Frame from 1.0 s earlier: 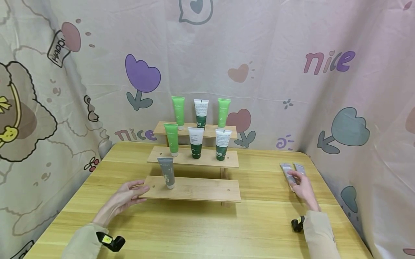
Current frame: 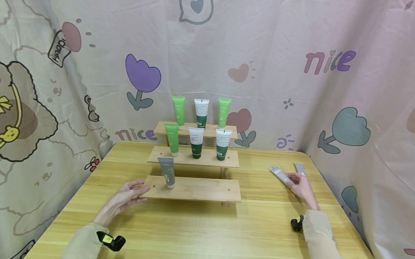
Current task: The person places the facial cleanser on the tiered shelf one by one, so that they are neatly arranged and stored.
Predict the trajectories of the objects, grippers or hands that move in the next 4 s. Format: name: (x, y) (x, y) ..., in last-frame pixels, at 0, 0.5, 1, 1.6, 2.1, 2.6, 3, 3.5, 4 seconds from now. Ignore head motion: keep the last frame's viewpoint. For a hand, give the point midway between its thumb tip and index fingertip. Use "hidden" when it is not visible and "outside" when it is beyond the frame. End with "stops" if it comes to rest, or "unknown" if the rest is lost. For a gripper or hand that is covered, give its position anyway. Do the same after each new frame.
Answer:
gray facial cleanser tube: (283, 177) (283, 177) (281, 177) (281, 175) (279, 170) (275, 167) (268, 163) (261, 163) (252, 164)
right hand: (286, 180) (285, 181) (285, 181) (284, 178) (280, 174) (275, 170) (269, 166) (260, 166) (249, 167)

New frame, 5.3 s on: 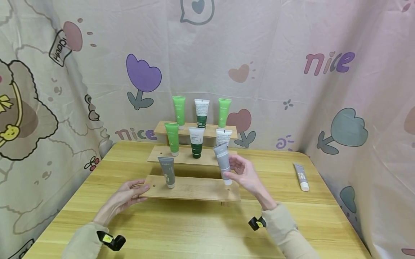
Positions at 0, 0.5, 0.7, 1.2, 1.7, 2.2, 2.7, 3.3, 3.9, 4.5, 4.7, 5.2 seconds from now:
gray facial cleanser tube: (224, 164) (215, 166) (213, 167) (206, 169) (199, 171) (195, 171) stops
right hand: (221, 167) (212, 170) (209, 171) (201, 173) (194, 173) (190, 174) (188, 175) (187, 175) (187, 176) (188, 175) (190, 174) (206, 168)

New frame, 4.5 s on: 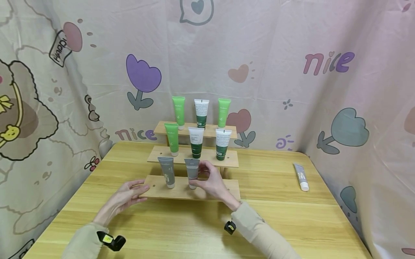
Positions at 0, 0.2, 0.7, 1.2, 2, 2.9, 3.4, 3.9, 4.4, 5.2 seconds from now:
gray facial cleanser tube with white lettering: (302, 176) (302, 176) (302, 176) (302, 176) hidden (301, 175) (301, 176) (300, 176) (293, 176) (287, 178)
right hand: (188, 175) (190, 173) (206, 168) (236, 161) (283, 165) (300, 178) (301, 180) (301, 181) (298, 180) (291, 180)

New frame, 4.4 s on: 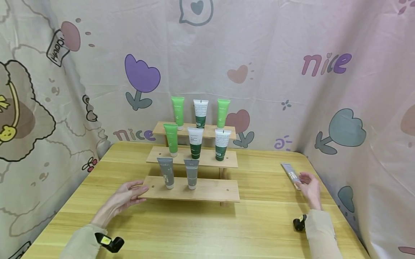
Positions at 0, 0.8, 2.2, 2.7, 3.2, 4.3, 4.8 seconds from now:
gray facial cleanser tube with white lettering: (292, 176) (286, 178) (284, 175) (283, 172) (280, 167) (268, 159) (259, 159)
right hand: (296, 180) (290, 180) (290, 179) (285, 176) (281, 172) (267, 164) (256, 166)

